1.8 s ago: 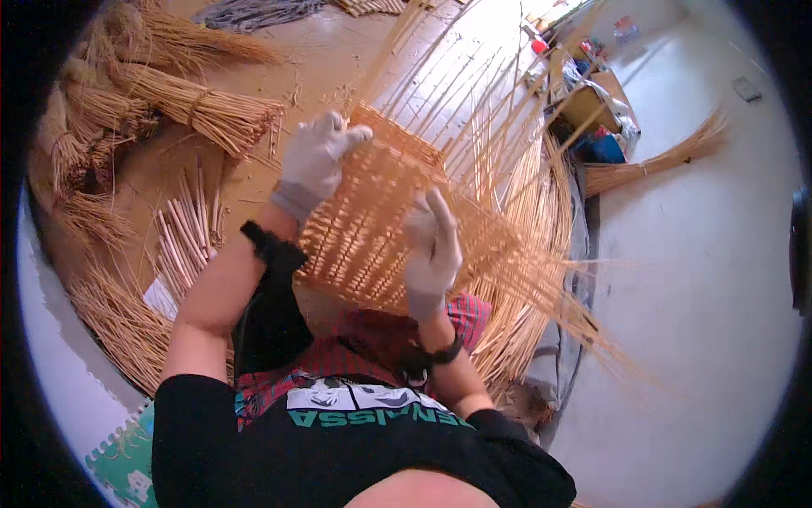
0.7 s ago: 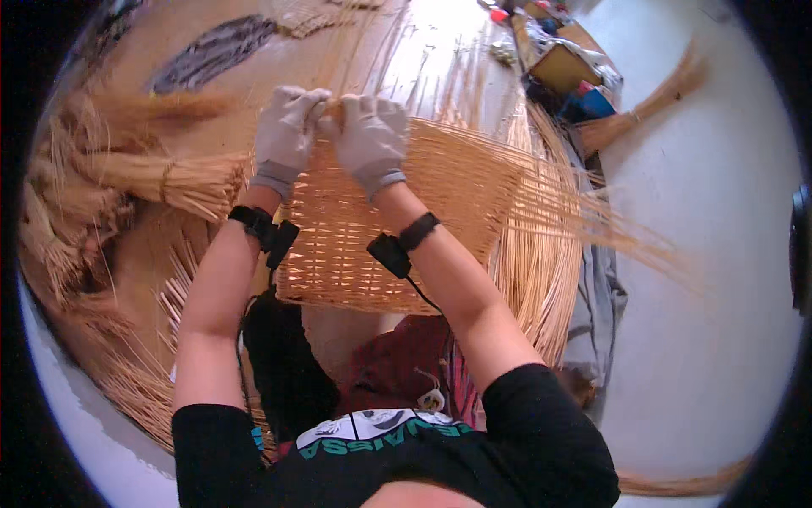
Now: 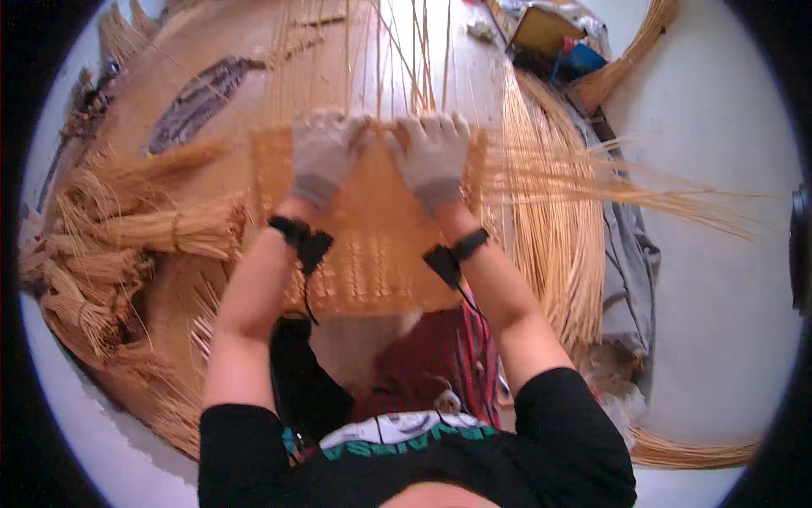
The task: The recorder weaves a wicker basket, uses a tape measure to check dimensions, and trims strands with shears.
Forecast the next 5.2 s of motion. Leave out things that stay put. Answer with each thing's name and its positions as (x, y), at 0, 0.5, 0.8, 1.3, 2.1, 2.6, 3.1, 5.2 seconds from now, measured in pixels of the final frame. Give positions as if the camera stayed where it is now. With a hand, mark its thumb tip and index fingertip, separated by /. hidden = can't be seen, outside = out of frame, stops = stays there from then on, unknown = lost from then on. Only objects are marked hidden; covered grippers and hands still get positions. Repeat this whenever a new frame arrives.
wicker basket: (368, 218) (372, 211) (363, 196) (362, 190) (360, 201) (356, 200) (375, 240) (375, 240)
blue tape measure: (447, 404) (447, 404) (455, 407) (458, 401) (449, 404) (456, 402) hidden (419, 353)
left hand: (366, 138)/(361, 118) (307, 270)/(272, 243) (284, 246)/(265, 232) (290, 264)/(261, 244) (292, 282)/(269, 263) (286, 279)/(256, 261) (454, 396)/(446, 357) (410, 322)/(419, 324)
right hand: (390, 137)/(406, 122) (421, 107)/(432, 92) (443, 409)/(420, 401) (454, 420)/(449, 395) (438, 422)/(437, 387) (446, 418)/(446, 384) (417, 413)/(416, 387) (489, 366)/(490, 373)

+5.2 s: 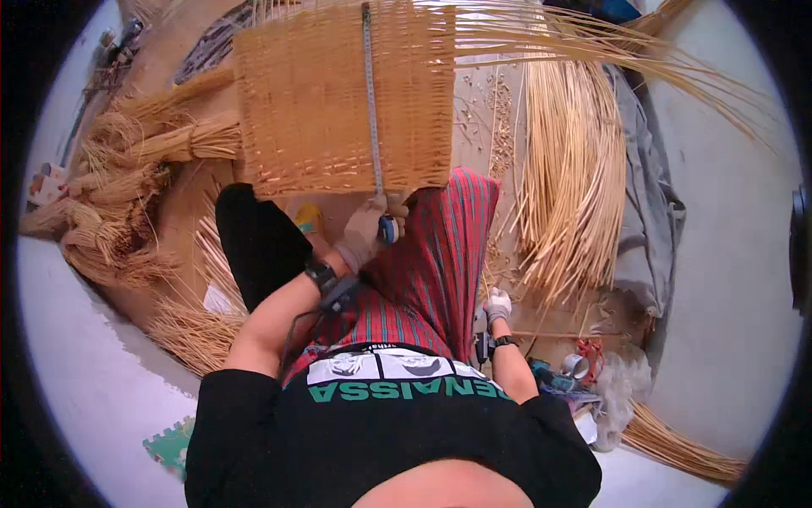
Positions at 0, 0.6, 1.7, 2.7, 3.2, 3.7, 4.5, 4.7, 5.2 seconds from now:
wicker basket: (345, 102) (345, 102) (345, 102) (345, 102) (345, 102) (345, 102) (351, 161) (337, 165) (306, 164)
blue tape measure: (388, 229) (392, 228) (295, 241) (333, 239) (340, 237) (343, 238) hidden hidden hidden
red-handled shears: hidden (559, 234) (408, 232) (412, 229) (411, 230) (410, 231) (312, 185) (220, 182) (179, 149)
single wicker strand: hidden hidden hidden hidden hidden hidden hidden (182, 167) (222, 216)
left hand: (381, 193)/(393, 200) (388, 195)/(401, 203) (286, 207)/(299, 219) (326, 208)/(334, 208) (333, 204)/(346, 207) (340, 205)/(348, 206) (276, 189)/(272, 186) (244, 190)/(238, 180) (228, 198)/(218, 192)
right hand: (486, 288)/(487, 297) (542, 242)/(558, 235) (431, 244)/(435, 209) (428, 246)/(436, 209) (429, 245)/(436, 208) (434, 241)/(439, 206) (380, 217)/(400, 163) (334, 202)/(336, 138) (281, 159)/(260, 106)

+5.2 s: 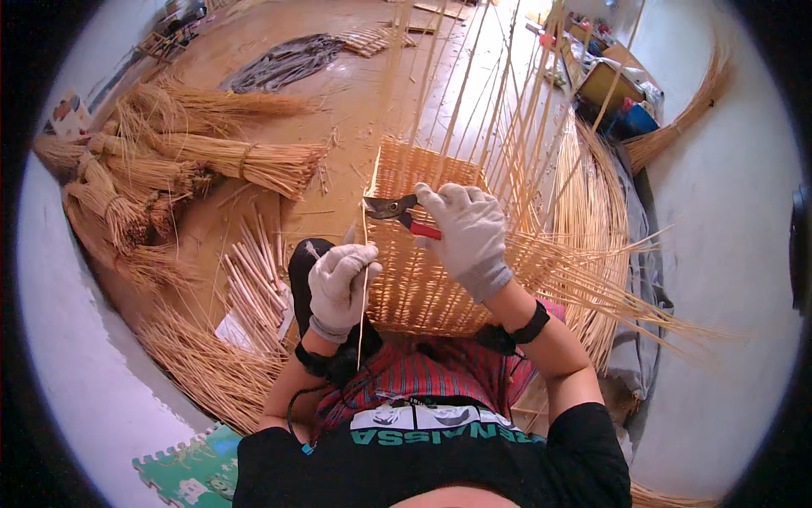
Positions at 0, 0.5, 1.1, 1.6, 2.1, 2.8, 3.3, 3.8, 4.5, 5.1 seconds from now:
red-handled shears: (403, 212) (436, 195) (432, 190) (462, 192) (459, 196) (492, 201) (511, 207) (535, 211) (553, 218) (586, 224)
single wicker strand: (365, 277) (352, 266) (426, 244) (440, 241) (454, 238) hidden hidden hidden hidden (502, 262)
left hand: (374, 261)/(371, 254) (427, 303)/(433, 297) (484, 231)/(486, 222) (504, 233)/(505, 221) (517, 237)/(519, 231) (523, 240)/(523, 232) (541, 244)/(542, 235) (557, 248)/(558, 239) (570, 259)/(566, 247) (555, 267)/(560, 255)
right hand: (424, 240)/(424, 187) (455, 223)/(451, 177) (459, 201)/(438, 171) (488, 187)/(472, 169) (493, 194)/(477, 178) (518, 190)/(500, 178) (537, 190)/(526, 182) (555, 192)/(552, 188) (576, 203)/(570, 198) (599, 245)/(604, 219)

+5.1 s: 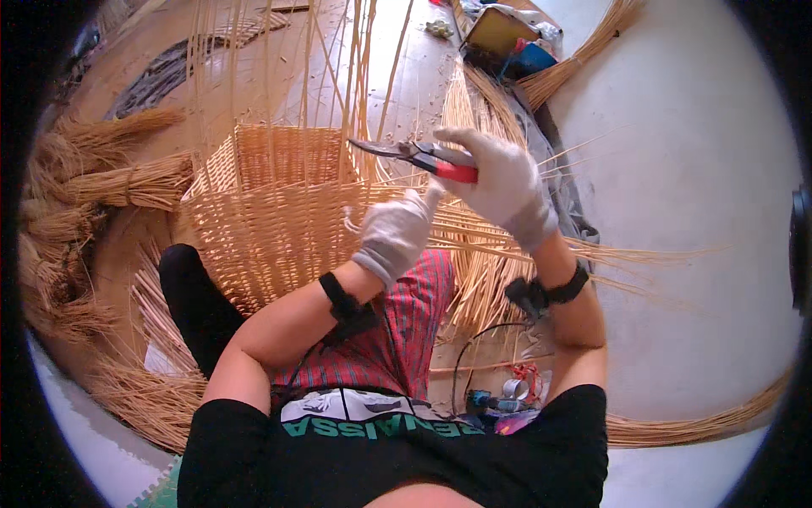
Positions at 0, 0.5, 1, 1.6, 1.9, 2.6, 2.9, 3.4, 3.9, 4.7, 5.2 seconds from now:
wicker basket: (292, 226) (301, 224) (298, 223) (289, 181) (284, 159) (295, 166) stops
blue tape measure: hidden (300, 269) (293, 275) (293, 166) (126, 337) (205, 308) (300, 314) (334, 238) (348, 288) (352, 289) (307, 296)
red-handled shears: (419, 155) (392, 264) (369, 230) (374, 152) (372, 126) (314, 228) (334, 266) (435, 250) (447, 264) hidden hidden
single wicker strand: (351, 222) (339, 192) (290, 198) (320, 176) hidden hidden hidden hidden hidden hidden hidden
left hand: (415, 214)/(420, 200) (330, 204)/(330, 207) (305, 200)/(312, 195) (313, 107)/(320, 107) (110, 305)/(117, 310) (199, 274)/(198, 236) (326, 269)/(329, 228) (338, 192)/(346, 204) (343, 253)/(354, 259) (349, 258)/(357, 262) (299, 260)/(311, 269)
right hand: (443, 176)/(442, 144) (384, 280)/(424, 252) (364, 248)/(396, 227) (354, 163)/(364, 163) (355, 139)/(362, 139) (292, 255)/(293, 240) (304, 288)/(312, 250) (411, 256)/(409, 255) (431, 264)/(424, 257) (415, 315)/(414, 315) (400, 355)/(414, 346)

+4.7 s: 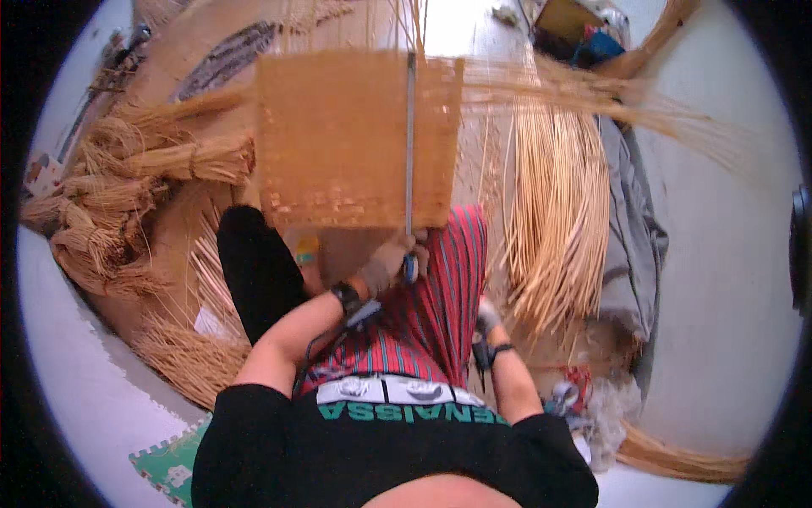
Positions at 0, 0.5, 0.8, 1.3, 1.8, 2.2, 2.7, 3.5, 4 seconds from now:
blue tape measure: (411, 267) (363, 270) (360, 269) (364, 270) (302, 168) (278, 96) (278, 98) (313, 100) (339, 93)
left hand: (411, 235)/(419, 240) (358, 233)/(371, 243) (360, 235)/(367, 241) (363, 237)/(367, 237) (288, 131)/(305, 141) (266, 59)/(270, 61) (273, 63)/(275, 68) (321, 62)/(326, 65) (333, 52)/(339, 58)
right hand: (476, 301)/(474, 301) (455, 342)/(472, 334) (452, 343)/(475, 335) (486, 286)/(491, 283) (364, 127)/(369, 93) (280, 80)/(294, 48) (284, 82)/(295, 75) (334, 72)/(351, 67) (371, 71)/(387, 40)

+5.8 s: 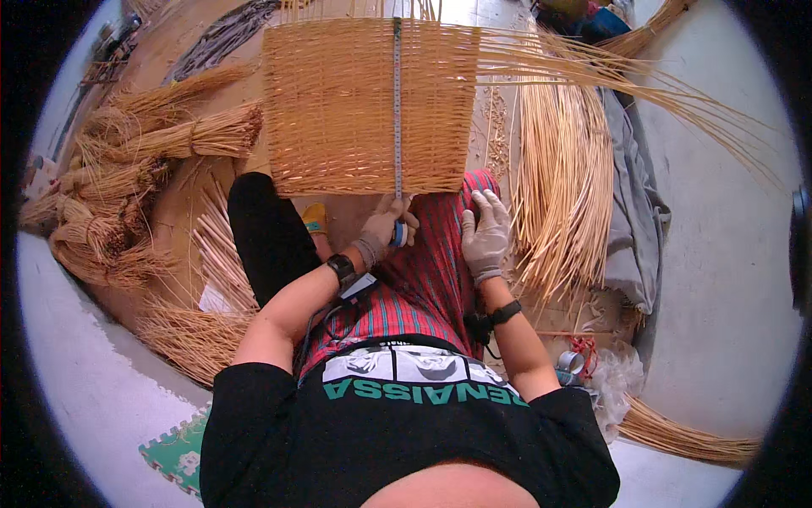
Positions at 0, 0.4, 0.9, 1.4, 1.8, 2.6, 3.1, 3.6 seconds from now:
blue tape measure: (398, 234) (403, 232) (420, 241) (422, 234) (421, 235) (316, 240) stops
left hand: (398, 197)/(403, 201) (398, 200)/(409, 207) (424, 202)/(433, 210) (425, 199)/(431, 206) (425, 204)/(434, 205) (306, 200)/(317, 207) (310, 206)/(319, 207) (313, 195)/(319, 198)
right hand: (470, 212)/(479, 194) (470, 212)/(480, 194) (470, 211)/(478, 193) (469, 211)/(478, 193) (509, 215)/(510, 207) (462, 304)/(476, 297) (464, 306)/(478, 299) (464, 322)/(468, 316)

